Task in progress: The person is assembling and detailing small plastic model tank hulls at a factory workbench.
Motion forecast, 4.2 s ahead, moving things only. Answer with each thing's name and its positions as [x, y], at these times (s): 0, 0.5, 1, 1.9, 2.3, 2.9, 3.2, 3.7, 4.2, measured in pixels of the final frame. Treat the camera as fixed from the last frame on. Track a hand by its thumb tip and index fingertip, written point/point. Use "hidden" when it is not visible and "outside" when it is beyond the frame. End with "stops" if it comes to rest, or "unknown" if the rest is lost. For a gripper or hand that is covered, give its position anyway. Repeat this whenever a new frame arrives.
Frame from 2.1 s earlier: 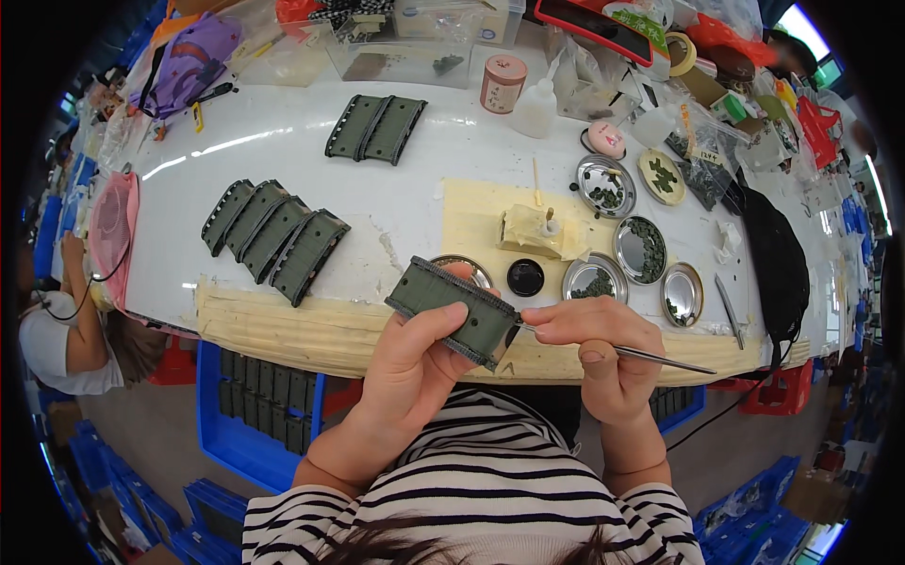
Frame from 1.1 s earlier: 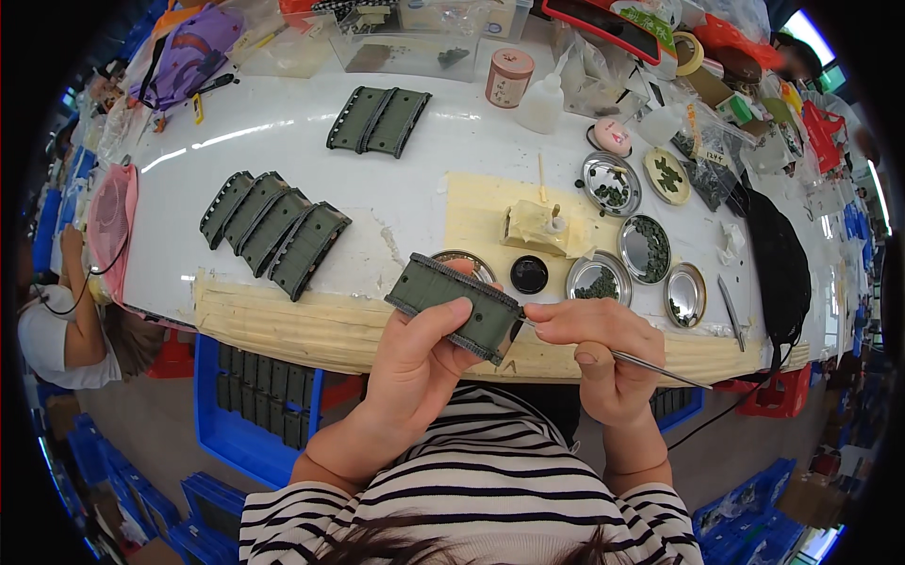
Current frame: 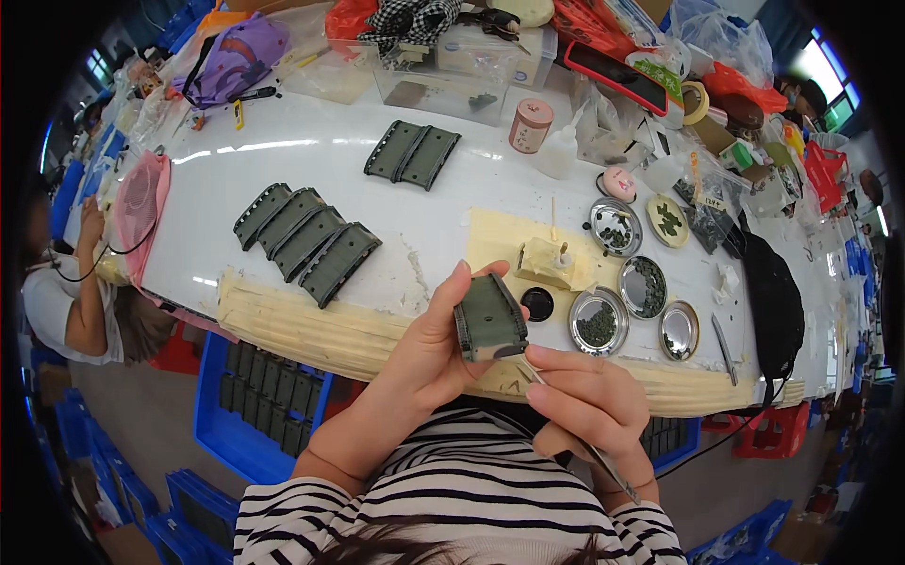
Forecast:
green camouflage model tank hull: [489, 316] [491, 318] [490, 317] [487, 321] [485, 314] [485, 297] [488, 297] stops
metal tweezers: [580, 435] [570, 430] [564, 430] [555, 428] [581, 434] [597, 403] [590, 402] [588, 402] [594, 397]
left hand: [452, 265]/[504, 266] [452, 262]/[508, 276] [454, 262]/[502, 276] [450, 270]/[500, 281] [453, 260]/[508, 275] [472, 277]/[472, 220] [476, 278]/[483, 225] [474, 278]/[482, 226] [478, 282]/[487, 232]
right hand: [524, 432]/[536, 390] [516, 407]/[532, 377] [518, 400]/[526, 377] [509, 399]/[520, 374] [525, 431]/[542, 388] [543, 429]/[554, 360] [532, 416]/[547, 355] [527, 404]/[544, 352] [536, 402]/[547, 356]

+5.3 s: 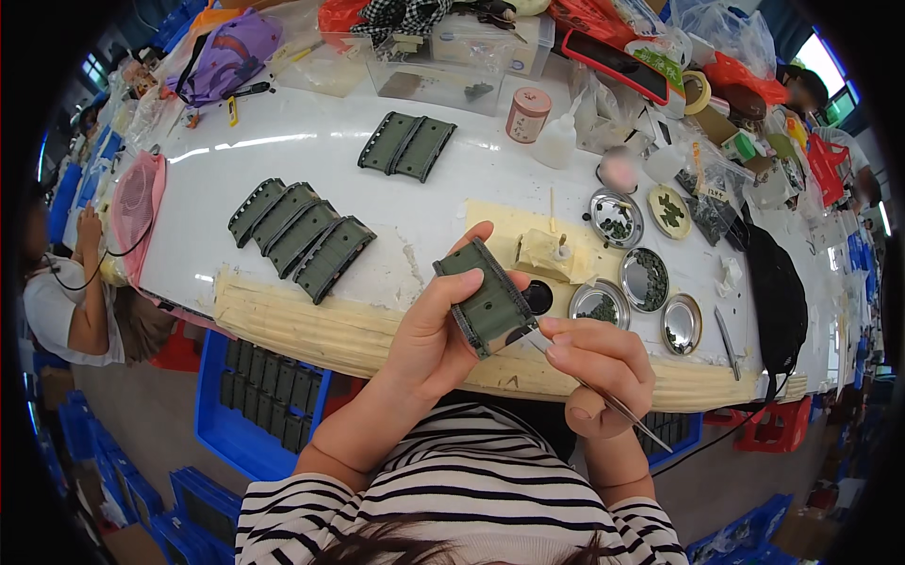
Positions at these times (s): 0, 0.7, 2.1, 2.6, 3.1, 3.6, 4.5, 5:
green camouflage model tank hull: [486, 297] [395, 271] [492, 326] [489, 333] [488, 333] [489, 321] [438, 295] [466, 302]
metal tweezers: [601, 394] [557, 320] [556, 395] [546, 404] [545, 402] [623, 369] [594, 325] [592, 385]
left hand: [469, 275]/[485, 229] [392, 266]/[401, 228] [484, 292]/[506, 319] [484, 294]/[505, 325] [483, 296]/[503, 327] [480, 302]/[497, 268] [431, 288]/[446, 253] [457, 288]/[468, 261]
right hand: [551, 404]/[551, 351] [512, 312]/[511, 301] [501, 397]/[510, 341] [494, 387]/[507, 344] [502, 376]/[507, 343] [578, 344]/[564, 326] [562, 305]/[558, 301] [551, 381]/[530, 360]

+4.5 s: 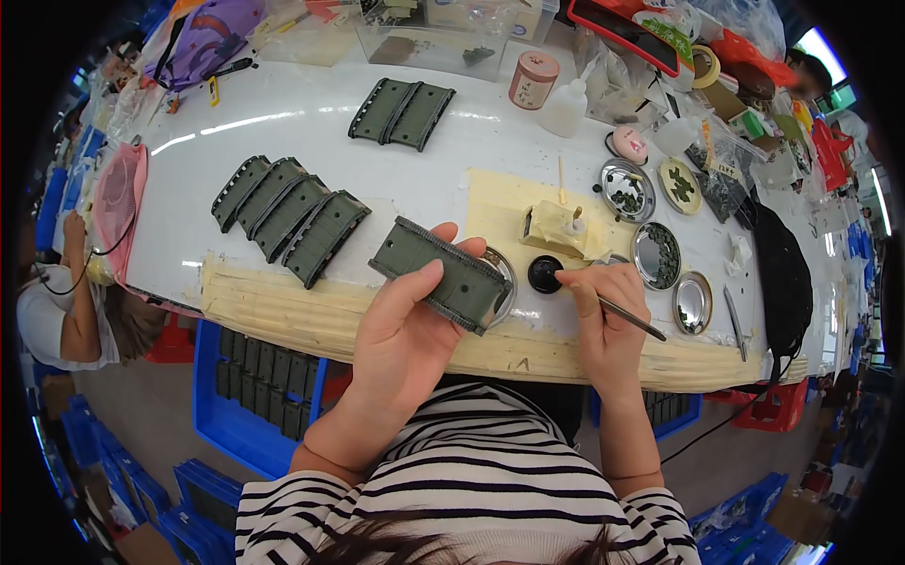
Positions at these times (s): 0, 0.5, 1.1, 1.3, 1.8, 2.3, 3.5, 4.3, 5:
green camouflage model tank hull: [441, 274] [472, 281] [473, 281] [474, 280] [478, 281] [485, 282] [499, 260] [505, 265] [513, 279]
metal tweezers: [608, 304] [614, 374] [605, 373] [603, 372] [594, 386] [585, 405] [621, 436] [621, 432] [565, 407]
left hand: [433, 267]/[448, 227] [463, 267]/[472, 236] unknown
right hand: [574, 282]/[569, 278] [570, 369]/[547, 346] [562, 355]/[540, 339] [559, 355]/[539, 337] [547, 368]/[536, 343] [528, 394]/[532, 357] [572, 476]/[568, 388] [561, 457]/[567, 382] [542, 369]/[521, 342]

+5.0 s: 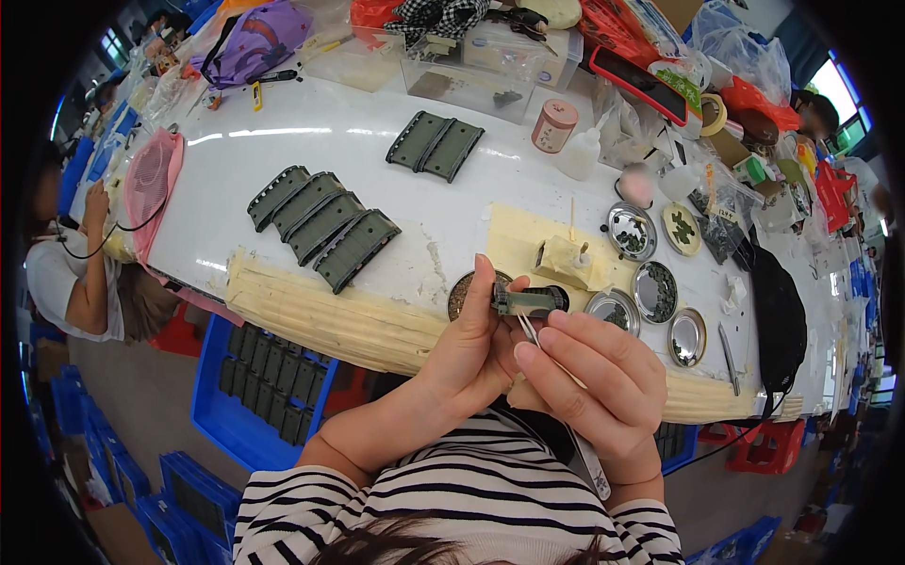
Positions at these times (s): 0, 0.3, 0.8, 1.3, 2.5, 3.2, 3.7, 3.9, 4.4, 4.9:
green camouflage model tank hull: [525, 302] [525, 303] [525, 304] [524, 305] [514, 291] [511, 293] stops
metal tweezers: [564, 410] [567, 409] [566, 409] [568, 416] [609, 401] [602, 403] [633, 400] [623, 391] stops
left hand: [463, 257]/[534, 282] [464, 257]/[534, 282] [461, 260]/[529, 280] [460, 260]/[525, 277] [475, 265]/[493, 230] unknown
right hand: [546, 377]/[530, 349] [544, 379]/[529, 351] [542, 376]/[527, 349] [541, 382]/[526, 351] [566, 396]/[565, 356] [550, 394]/[557, 357] [598, 406]/[592, 354] [589, 393]/[585, 345] [578, 386]/[578, 347] [574, 391]/[577, 352]

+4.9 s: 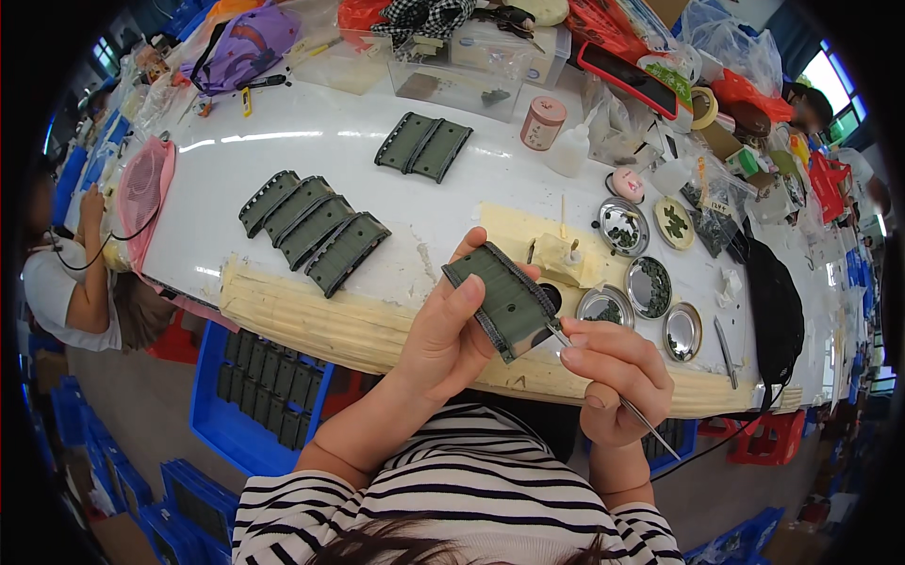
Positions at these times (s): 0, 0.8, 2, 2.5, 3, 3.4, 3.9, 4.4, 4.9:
green camouflage model tank hull: [502, 299] [505, 277] [532, 318] [548, 321] [526, 427] [527, 378] [513, 363] [518, 357] [522, 366]
metal tweezers: [617, 394] [672, 388] [618, 366] [620, 360] [657, 390] [667, 298] [686, 311] [638, 392] [616, 398]
left hand: [467, 277]/[482, 231] [443, 243]/[515, 261] [466, 270]/[535, 297] [486, 289]/[551, 316] [517, 434]/[553, 428] [527, 380]/[552, 369] [517, 359]/[534, 331] [526, 369]/[535, 336] [525, 379]/[538, 342]
right hand: [566, 390]/[569, 350] [655, 389]/[625, 324] [544, 351]/[594, 350] [567, 333]/[598, 347] [614, 384]/[631, 373] [666, 300]/[669, 294] [662, 294]/[666, 283] [575, 344]/[582, 330] [569, 347]/[574, 328]

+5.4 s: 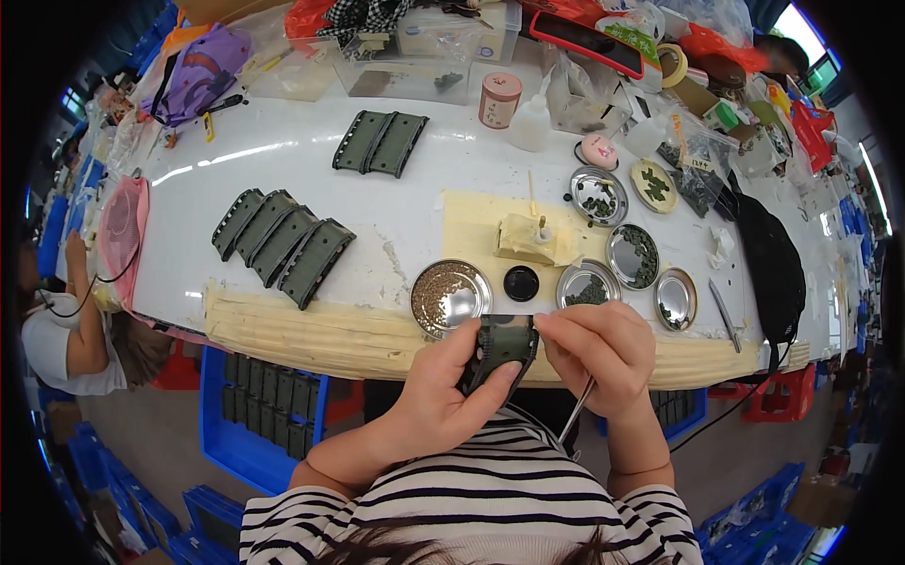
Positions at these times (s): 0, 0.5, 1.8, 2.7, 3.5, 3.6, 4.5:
green camouflage model tank hull: [501, 356] [505, 365] [495, 349] [494, 334] [477, 320] [491, 332] [516, 343]
metal tweezers: [580, 403] [610, 393] [688, 309] [592, 405] [587, 399] [607, 385] [546, 413]
left hand: [503, 371]/[513, 332] [515, 375]/[527, 341] [506, 354]/[512, 314] [512, 336]/[524, 335] [509, 344]/[510, 328] [509, 346]/[500, 294] [512, 360]/[514, 281]
right hand: [548, 340]/[547, 315] [555, 344]/[552, 326] [675, 315]/[679, 304] [543, 348]/[529, 324] [537, 348]/[536, 327] [550, 341]/[555, 317] [542, 347]/[544, 310]

